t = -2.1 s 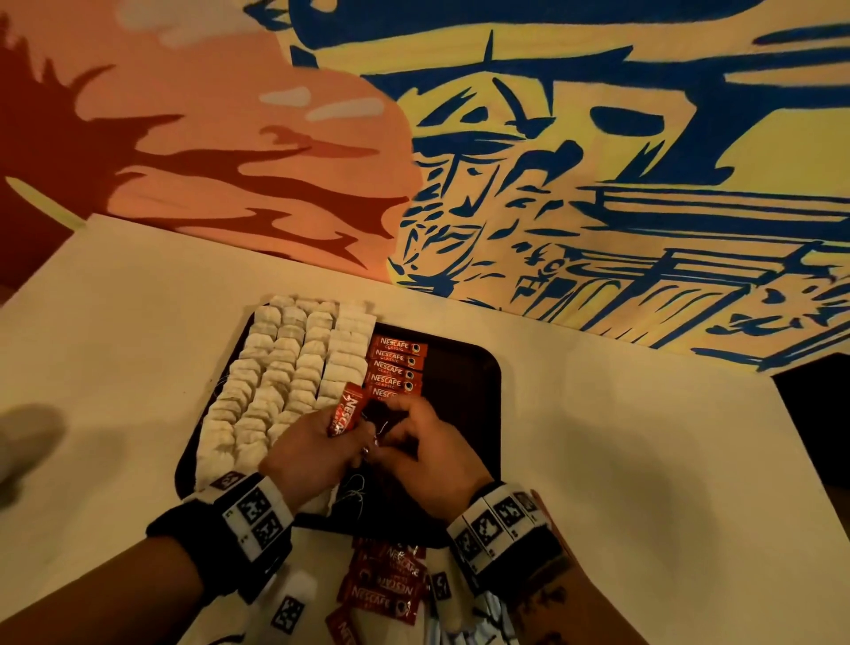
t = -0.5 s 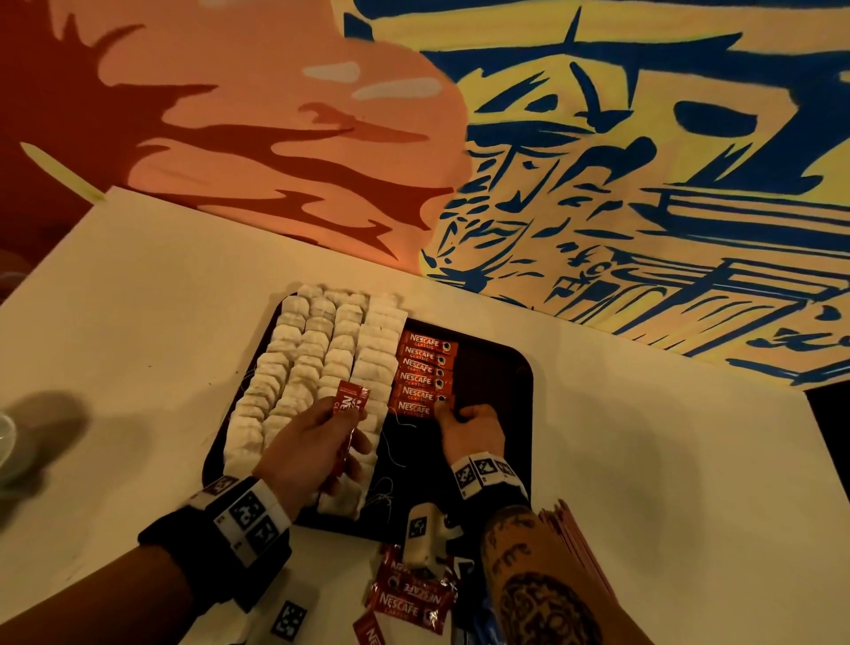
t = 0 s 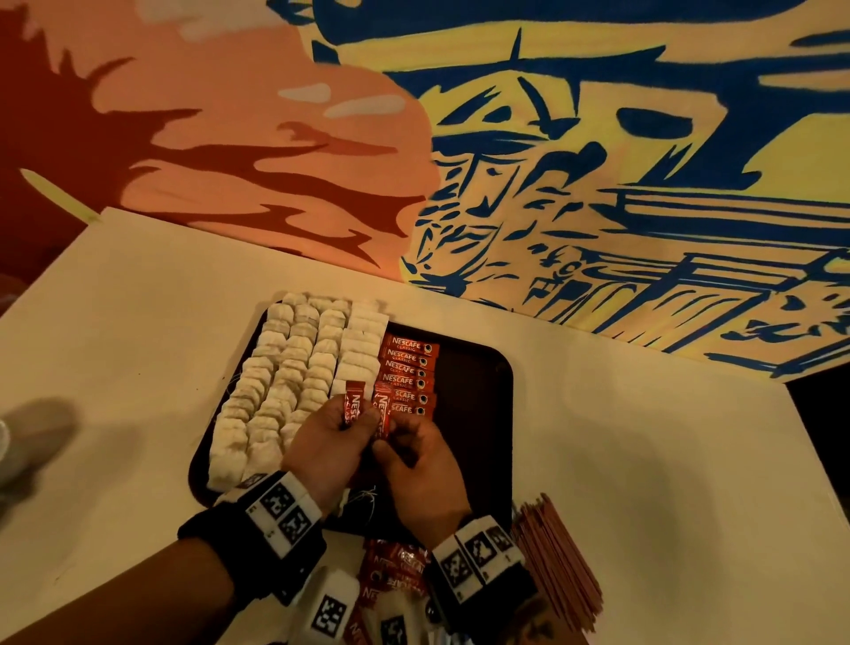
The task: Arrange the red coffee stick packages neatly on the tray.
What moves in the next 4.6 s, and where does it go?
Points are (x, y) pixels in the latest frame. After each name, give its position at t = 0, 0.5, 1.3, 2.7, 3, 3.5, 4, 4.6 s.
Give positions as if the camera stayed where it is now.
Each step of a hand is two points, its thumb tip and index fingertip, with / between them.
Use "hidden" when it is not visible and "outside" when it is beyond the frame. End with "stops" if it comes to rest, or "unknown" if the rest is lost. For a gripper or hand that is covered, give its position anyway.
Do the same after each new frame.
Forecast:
red Nescafe coffee stick: (381, 410) (398, 437) (407, 344) stops
red Nescafe coffee stick: (353, 406) (362, 395) (299, 377) (398, 410) (424, 374) (408, 359) stops
bunch of red Nescafe coffee sticks: (392, 569) (392, 569) (392, 569) (392, 569) (392, 569) (392, 569) (392, 569) (380, 590)
left hand: (374, 406)/(384, 405) (381, 400)/(381, 409) (298, 380)/(316, 404) (385, 404)/(387, 409) (237, 362)/(242, 366) (226, 413)/(224, 407) (220, 416)/(222, 407) (157, 486)/(149, 472)
right hand: (373, 441)/(386, 417) (416, 441)/(412, 429) (423, 335)/(437, 344) (433, 418)/(429, 411) (454, 378)/(459, 375) (429, 359)/(443, 360) (447, 362)/(454, 374) outside/(377, 586)

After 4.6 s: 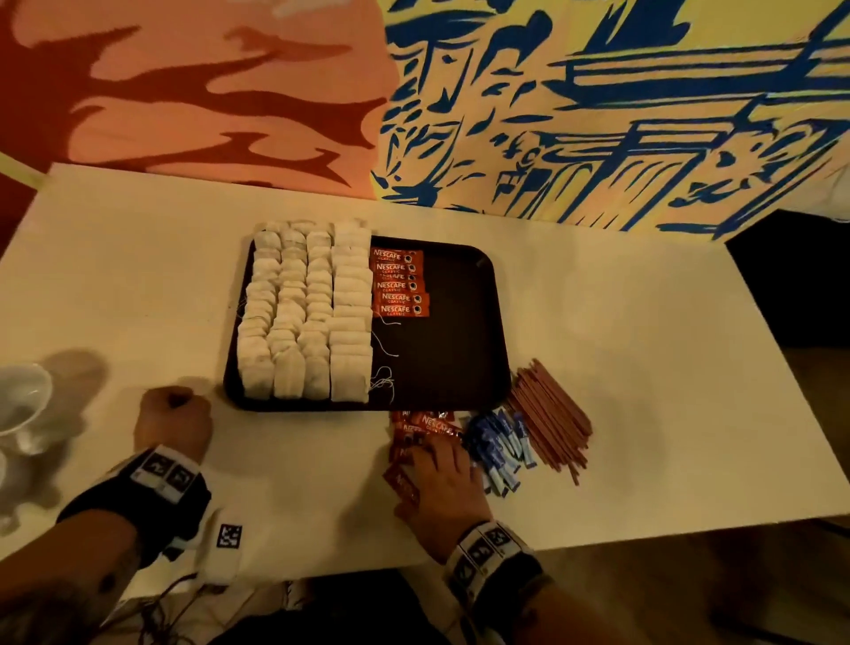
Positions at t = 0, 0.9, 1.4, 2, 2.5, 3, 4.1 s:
bunch of red Nescafe coffee sticks: (413, 450) (357, 450) (367, 393) (363, 317) (388, 289) (397, 289) (337, 281)
red Nescafe coffee stick: hidden hidden hidden hidden (433, 299) (431, 279) (408, 271)
left hand: (199, 402)/(186, 396) (303, 468)/(319, 442) (359, 370)/(381, 380) (371, 305)/(389, 303) (425, 272)/(417, 293) (426, 284)/(421, 284) (365, 267)/(368, 278)
right hand: (395, 503)/(410, 445) (371, 476)/(368, 435) (368, 386)/(357, 394) (361, 345)/(359, 319) (427, 275)/(430, 246) (441, 258)/(437, 252) (430, 272)/(430, 269)

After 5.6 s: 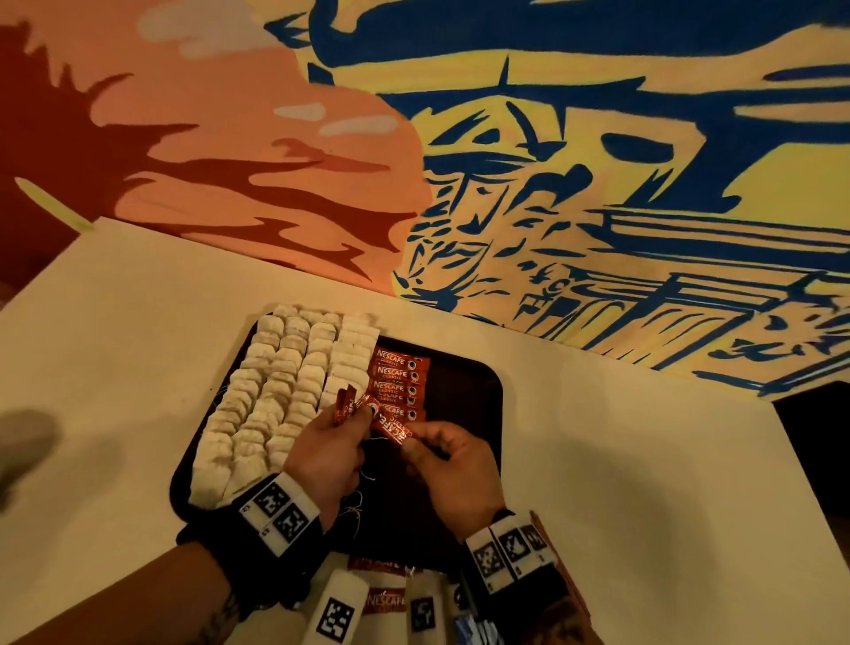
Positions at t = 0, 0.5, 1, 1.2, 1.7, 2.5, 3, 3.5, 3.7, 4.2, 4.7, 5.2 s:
bunch of red Nescafe coffee sticks: (345, 406) (369, 453) (297, 408) (288, 406) (323, 409) (392, 453) (316, 424) (292, 399) (303, 398) hidden hidden hidden
red Nescafe coffee stick: (390, 424) (404, 463) (405, 408) (394, 400) (384, 400) stops
red Nescafe coffee stick: hidden hidden hidden hidden hidden (415, 461) (391, 429) (391, 419) (390, 419) (378, 417) stops
red Nescafe coffee stick: hidden hidden hidden hidden hidden hidden hidden hidden hidden (354, 411) (385, 436) (425, 385)
left hand: (369, 405)/(375, 419) (393, 457)/(391, 464) (301, 406)/(299, 428) (295, 399)/(296, 422) (352, 410)/(350, 416) (424, 463)/(426, 456) (345, 422)/(344, 439) (296, 395)/(302, 420) (306, 394)/(315, 417) (353, 391)/(374, 391) (374, 433)/(370, 429) (230, 387)/(231, 387)
right hand: (405, 439)/(403, 426) (413, 443)/(413, 430) (426, 394)/(424, 401) (418, 387)/(419, 394) (411, 381)/(408, 388) (428, 446)/(420, 425) (419, 442)/(414, 439) (415, 412)/(422, 409) (412, 404)/(427, 402) (360, 446)/(356, 439) (423, 445)/(418, 433) (453, 390)/(455, 387)

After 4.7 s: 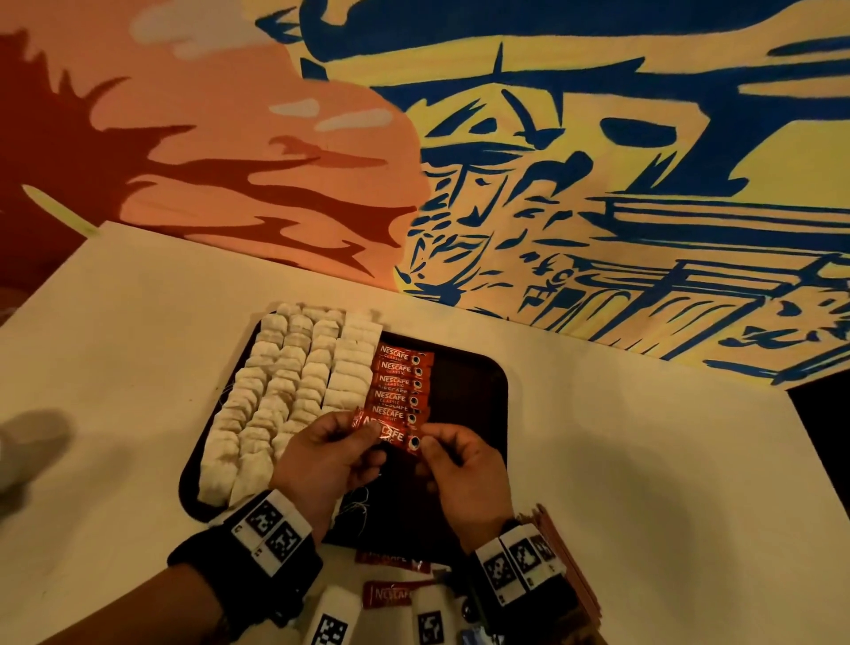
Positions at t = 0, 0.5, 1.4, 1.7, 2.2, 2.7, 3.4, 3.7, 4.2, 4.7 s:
red Nescafe coffee stick: (388, 431) (427, 380) (379, 355) stops
red Nescafe coffee stick: (396, 593) (396, 593) (396, 593) (397, 592) (381, 594) (351, 585) (330, 563) (323, 489) (371, 474) (393, 442)
red Nescafe coffee stick: (393, 561) (393, 561) (393, 561) (393, 561) (383, 555) (348, 580) (323, 548) (319, 485) (331, 451) (340, 421)
left hand: (377, 428)/(373, 424) (234, 385)/(235, 385) (211, 397)/(216, 396) (211, 400)/(212, 402) (200, 472)/(202, 445) (182, 455)/(190, 438) (179, 458)/(188, 435) (304, 483)/(351, 510) (368, 436)/(388, 469) (373, 421)/(381, 434)
right hand: (426, 439)/(421, 428) (457, 384)/(459, 381) (445, 370)/(447, 380) (399, 587)/(397, 576) (390, 587)/(397, 537) (364, 624)/(359, 580) (325, 554)/(319, 538) (310, 509)/(313, 485) (371, 501)/(364, 462) (432, 442)/(433, 434)

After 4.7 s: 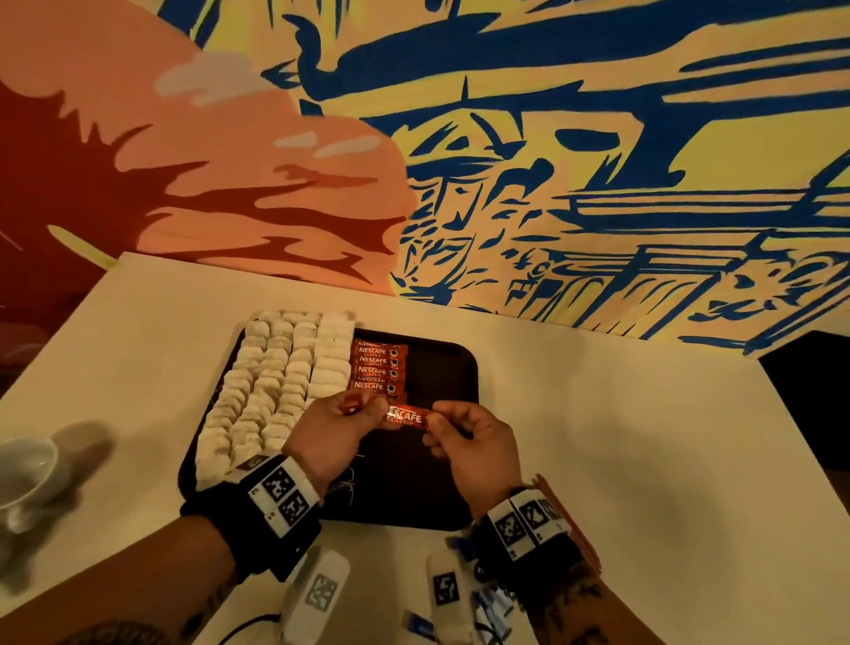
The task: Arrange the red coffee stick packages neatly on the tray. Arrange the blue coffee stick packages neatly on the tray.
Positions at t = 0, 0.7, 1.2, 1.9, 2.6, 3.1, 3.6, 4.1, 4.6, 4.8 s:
red Nescafe coffee stick: (402, 416) (380, 377) stops
red Nescafe coffee stick: (356, 402) (333, 397) (318, 393) (372, 395) (385, 360) (378, 363) stops
bunch of blue coffee sticks: (475, 571) (475, 571) (475, 571) (475, 571) (475, 571) (475, 571) (475, 571) (462, 561) (409, 556) (423, 555)
left hand: (384, 398)/(392, 409) (298, 408)/(305, 397) (316, 355)/(339, 343) (347, 388)/(353, 390) (205, 411)/(202, 407) (205, 412)/(199, 407) (378, 509)/(386, 508) (352, 619)/(365, 621) (318, 598)/(338, 597) (326, 586)/(344, 586)
right hand: (436, 413)/(436, 407) (396, 371)/(403, 372) (397, 352)/(399, 359) (397, 395)/(393, 390) (400, 358)/(408, 361) (416, 353)/(423, 362) (483, 524)/(490, 520) (421, 602)/(440, 558) (411, 585)/(411, 541) (430, 584)/(417, 534)

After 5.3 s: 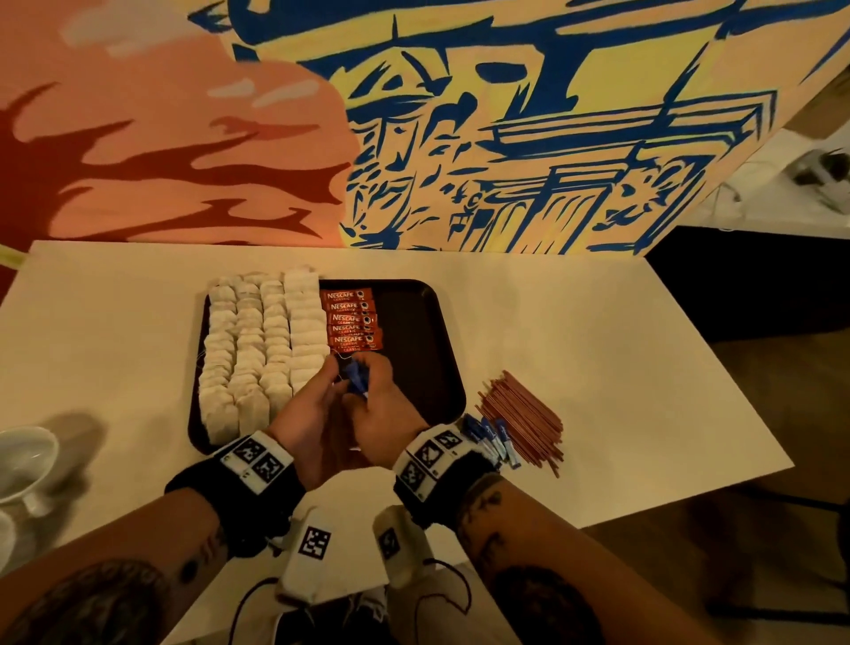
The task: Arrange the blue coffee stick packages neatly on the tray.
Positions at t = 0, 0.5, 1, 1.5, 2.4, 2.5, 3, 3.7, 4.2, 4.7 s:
bunch of blue coffee sticks: (353, 376) (322, 433) (356, 368) (354, 357) (338, 382) (334, 377) (283, 373) (303, 366) (321, 355) (335, 353)
blue coffee stick: hidden hidden hidden (403, 339) (374, 348) (369, 371) (360, 370) (356, 356) (365, 357) (365, 357)
blue coffee stick: hidden hidden hidden hidden hidden hidden hidden hidden (356, 364) (387, 357)
left hand: (337, 358)/(386, 377) (325, 365)/(345, 375) (381, 348)/(381, 356) (384, 339)/(384, 347) (366, 360)/(360, 377) (358, 356)/(353, 369) (303, 357)/(307, 368) (322, 347)/(322, 348) (343, 331)/(346, 339) (367, 343)/(366, 351)
right hand: (346, 394)/(350, 354) (321, 400)/(326, 367) (385, 368)/(378, 357) (420, 329)/(415, 318) (380, 357)/(377, 365) (374, 370)/(373, 377) (375, 357)/(375, 356) (365, 345)/(372, 345) (357, 364)/(361, 362) (401, 358)/(396, 354)

